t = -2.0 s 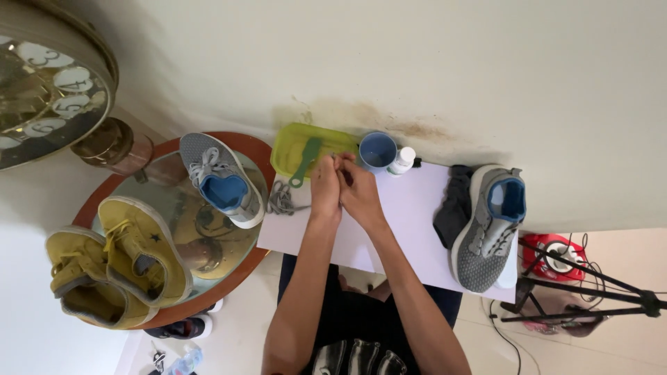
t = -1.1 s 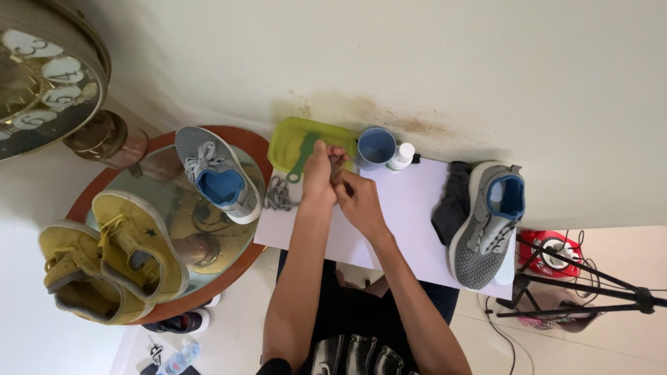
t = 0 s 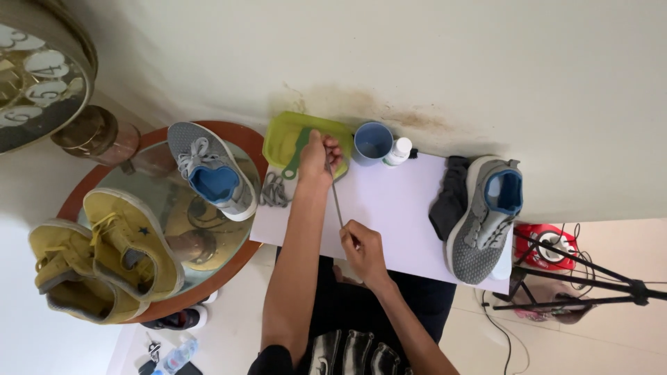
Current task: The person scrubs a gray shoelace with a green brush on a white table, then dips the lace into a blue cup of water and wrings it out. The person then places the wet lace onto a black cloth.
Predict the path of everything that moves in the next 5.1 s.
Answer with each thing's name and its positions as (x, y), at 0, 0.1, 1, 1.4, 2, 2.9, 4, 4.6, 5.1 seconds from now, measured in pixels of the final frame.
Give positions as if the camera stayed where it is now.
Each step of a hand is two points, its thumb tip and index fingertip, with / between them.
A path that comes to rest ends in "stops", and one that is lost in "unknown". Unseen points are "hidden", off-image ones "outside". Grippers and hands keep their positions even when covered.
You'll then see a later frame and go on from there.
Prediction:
gray shoelace: (333, 187) (334, 189) (276, 190) (276, 188) (330, 159) (334, 152) (335, 155) (341, 166) (337, 175)
left hand: (318, 132)/(327, 140) (319, 131)/(327, 139) (318, 130)/(339, 136) (318, 132)/(332, 141) (318, 132)/(329, 138) (331, 139)/(352, 128) (330, 144)/(348, 147) (330, 140)/(345, 145) (325, 134)/(337, 143)
right hand: (346, 231)/(345, 245) (345, 233)/(345, 248) (345, 150)/(340, 152) (333, 162)/(329, 168) (340, 168)/(337, 171) (341, 157)/(335, 165) (340, 161)/(336, 170) (349, 175)/(343, 188) (345, 194)/(338, 204)

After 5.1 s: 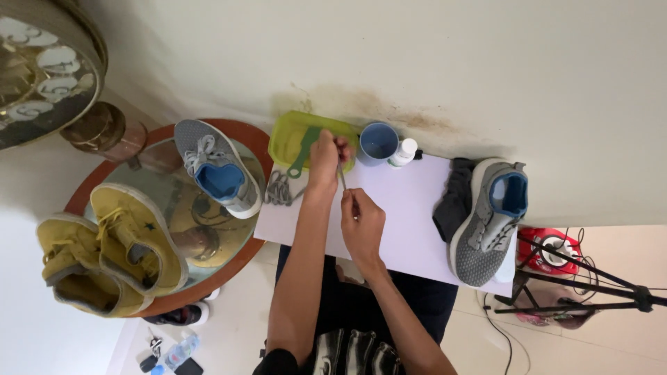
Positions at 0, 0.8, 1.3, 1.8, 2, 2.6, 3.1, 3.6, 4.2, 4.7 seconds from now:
gray shoelace: (342, 175) (338, 191) (281, 184) (282, 188) (283, 187) (339, 173) (344, 161) (284, 187) (283, 187) (341, 162)
right hand: (349, 194)/(342, 204) (343, 211)/(335, 223) (345, 157)/(342, 155) (348, 162)/(344, 180) (347, 170)/(346, 192) (347, 188)/(347, 215) (360, 173)/(352, 158) (340, 151)/(330, 164) (348, 161)/(340, 175) (349, 177)/(342, 192)

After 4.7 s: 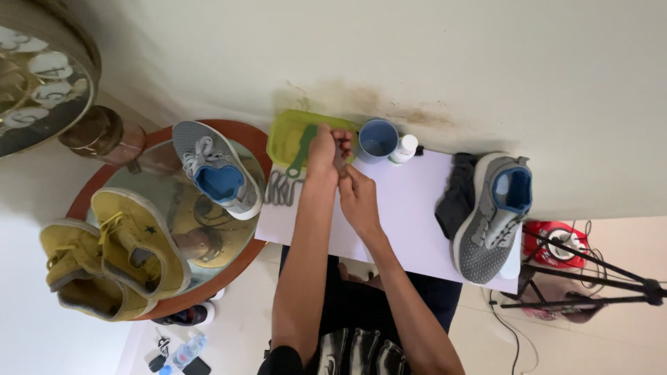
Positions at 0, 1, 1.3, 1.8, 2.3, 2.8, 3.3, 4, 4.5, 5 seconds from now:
gray shoelace: (340, 159) (344, 164) (281, 185) (281, 185) (344, 152) (339, 166) (341, 172) (348, 165) (346, 174) (335, 149)
left hand: (326, 124)/(339, 133) (328, 134)/(337, 146) (336, 142)/(350, 153) (333, 138)/(342, 148) (337, 127)/(352, 135) (324, 122)/(339, 131) (325, 120)/(338, 127) (330, 137)/(334, 153) (341, 130)/(351, 144) (335, 125)/(346, 131)
right hand: (347, 174)/(341, 190) (353, 190)/(352, 157) (352, 161)/(347, 149) (343, 159)/(334, 168) (348, 159)/(347, 176) (349, 182)/(350, 206) (349, 194)/(353, 218) (370, 186)/(358, 162) (345, 149)/(341, 168) (344, 155)/(344, 173)

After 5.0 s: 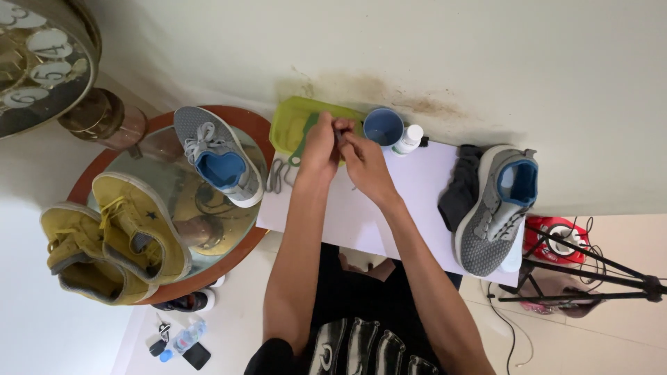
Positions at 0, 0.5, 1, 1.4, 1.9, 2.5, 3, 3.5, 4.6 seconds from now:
gray shoelace: (339, 139) (343, 142) (347, 118) (344, 126) (346, 145) (340, 171) (344, 154) (342, 129) (345, 157)
left hand: (339, 114)/(350, 120) (344, 114)/(355, 129) (338, 88)/(351, 110) (332, 93)/(347, 107) (332, 100)/(348, 112) (329, 107)/(343, 118) (326, 100)/(339, 113) (342, 106)/(348, 118) (326, 110)/(340, 120)
right hand: (348, 144)/(347, 163) (357, 155)/(359, 175) (361, 129)/(359, 156) (359, 148)/(355, 164) (359, 172)/(354, 186) (350, 210)/(353, 232) (369, 192)/(366, 169) (342, 141)/(343, 139) (358, 180)/(350, 201)

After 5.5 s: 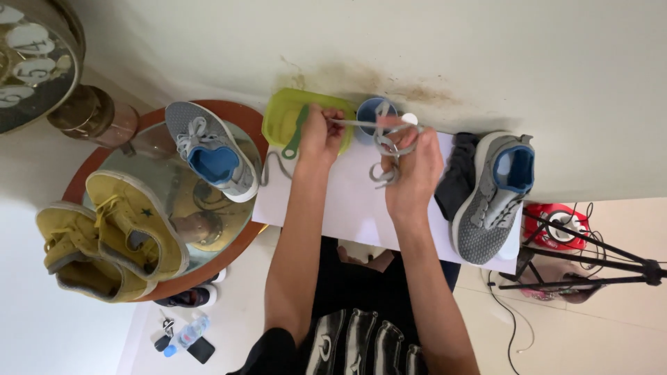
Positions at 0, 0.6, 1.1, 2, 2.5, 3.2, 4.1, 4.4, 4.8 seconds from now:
gray shoelace: (379, 133) (342, 171) (341, 140) (355, 143) (364, 144) (352, 150) (343, 136) (343, 138) (343, 144)
left hand: (324, 109)/(327, 114) (337, 108)/(351, 114) (331, 110)/(354, 117) (324, 103)/(333, 107) (338, 103)/(357, 98) (361, 109)/(374, 99) (329, 98)/(341, 106) (326, 91)/(342, 101) (331, 94)/(346, 103)
right hand: (432, 130)/(405, 147) (340, 123)/(333, 145) (348, 141)/(348, 169) (379, 165)/(371, 191) (390, 118)/(387, 125) (351, 120)/(341, 126) (345, 139)/(338, 156) (350, 147)/(342, 163) (353, 156)/(343, 169)

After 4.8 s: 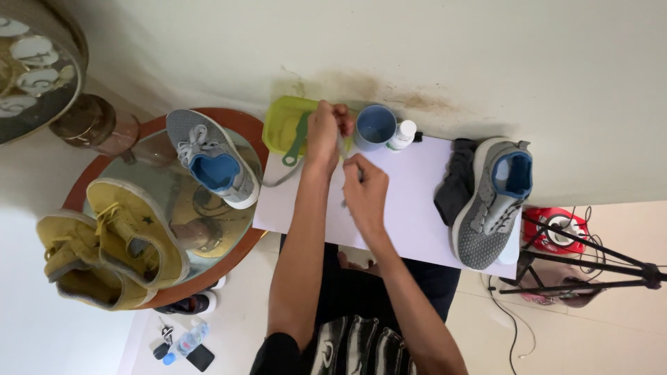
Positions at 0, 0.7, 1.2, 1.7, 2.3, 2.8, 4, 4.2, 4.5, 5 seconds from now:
gray shoelace: (342, 151) (352, 161) (353, 142) (337, 136) (344, 157) (351, 143) (353, 141) (349, 139) (348, 146) (340, 136)
left hand: (329, 103)/(344, 111) (351, 109)/(375, 106) (354, 121)/(371, 127) (325, 106)/(337, 116) (331, 101)/(345, 111) (343, 112)/(364, 114) (350, 109)/(365, 106) (348, 112)/(359, 118) (337, 112)/(356, 118) (325, 98)/(340, 112)
right hand: (352, 163)/(343, 176) (353, 117)/(342, 136) (347, 134)/(343, 149) (341, 145)/(336, 165) (351, 170)/(341, 192) (341, 126)/(339, 127) (344, 122)/(338, 126) (342, 129)/(336, 135) (336, 131)/(331, 139) (346, 139)/(340, 157)

